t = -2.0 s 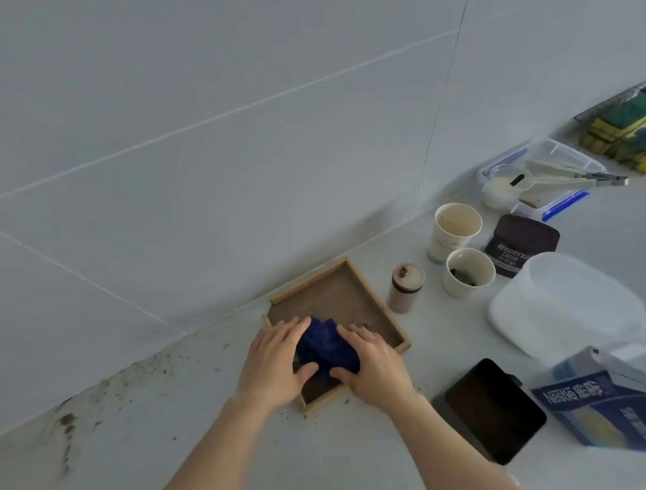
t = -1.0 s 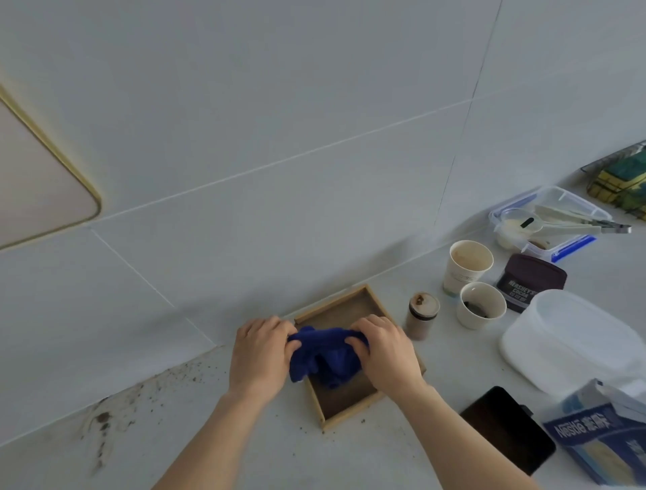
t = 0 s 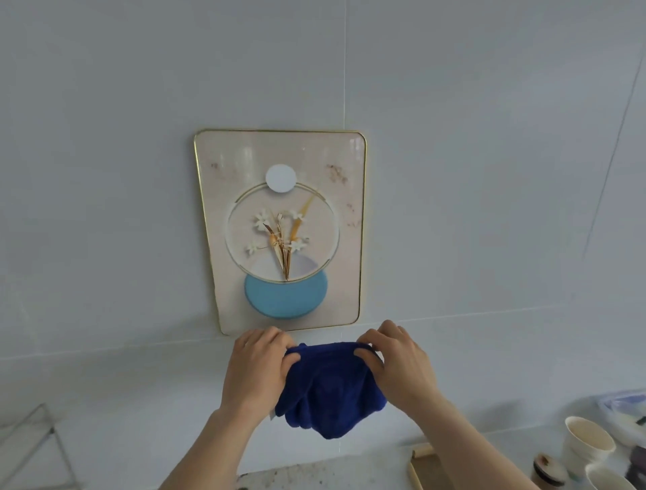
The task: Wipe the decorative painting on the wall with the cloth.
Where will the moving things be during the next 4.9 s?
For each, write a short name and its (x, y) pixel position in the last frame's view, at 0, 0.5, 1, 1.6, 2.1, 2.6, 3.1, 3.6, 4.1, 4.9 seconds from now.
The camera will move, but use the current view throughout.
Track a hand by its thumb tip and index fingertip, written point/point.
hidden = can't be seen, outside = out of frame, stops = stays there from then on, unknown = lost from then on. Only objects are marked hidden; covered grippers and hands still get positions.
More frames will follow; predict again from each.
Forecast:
dark blue cloth: (330, 387) (326, 324) (365, 263) (342, 233) (350, 287) (347, 239) (336, 200) (330, 200) (335, 232) (358, 291)
left hand: (296, 346)/(294, 350) (322, 289)/(319, 292) (315, 261)/(309, 240) (310, 229)/(299, 197) (310, 229)/(299, 196) (311, 229)/(300, 197) (311, 229)/(299, 197) (310, 229)/(299, 197) (309, 228)/(299, 196) (308, 223)/(300, 196)
right hand: (360, 343)/(356, 345) (349, 272)/(330, 273) (361, 220)/(370, 210) (345, 217)/(348, 199) (357, 269)/(345, 264) (355, 202)/(350, 187) (339, 170)/(345, 145) (325, 181)/(323, 160) (338, 215)/(325, 198) (346, 248)/(326, 246)

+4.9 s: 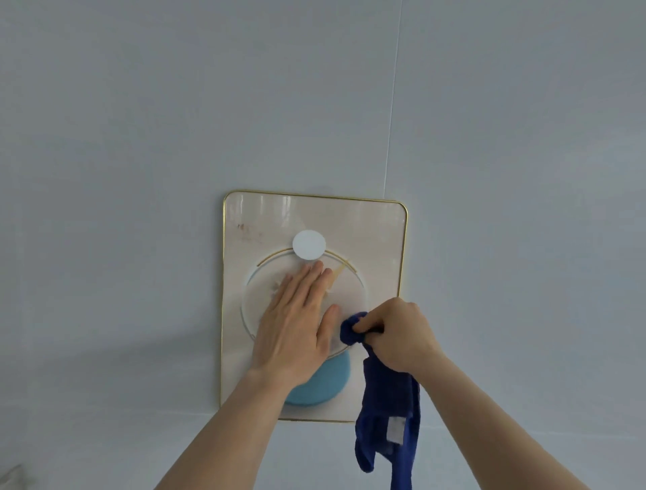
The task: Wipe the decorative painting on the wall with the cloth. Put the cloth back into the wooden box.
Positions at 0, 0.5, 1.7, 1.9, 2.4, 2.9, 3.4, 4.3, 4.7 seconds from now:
dark blue cloth: (387, 394) (273, 273) (251, 316) (258, 329) (272, 374) (302, 453) outside outside outside
left hand: (333, 302)/(327, 267) (221, 259)/(206, 225) (227, 264)/(215, 230) (227, 264)/(215, 231) (224, 265)/(217, 232) (200, 315)/(208, 295) (307, 399)/(314, 386) (358, 410)/(353, 401) (424, 461)/(422, 453)
right hand: (376, 333)/(352, 327) (289, 226)/(280, 195) (250, 273)/(240, 257) (261, 289)/(248, 274) (281, 329)/(265, 324) (325, 374)/(291, 363) (328, 394)/(331, 386) (446, 428)/(428, 421) (520, 482)/(496, 471)

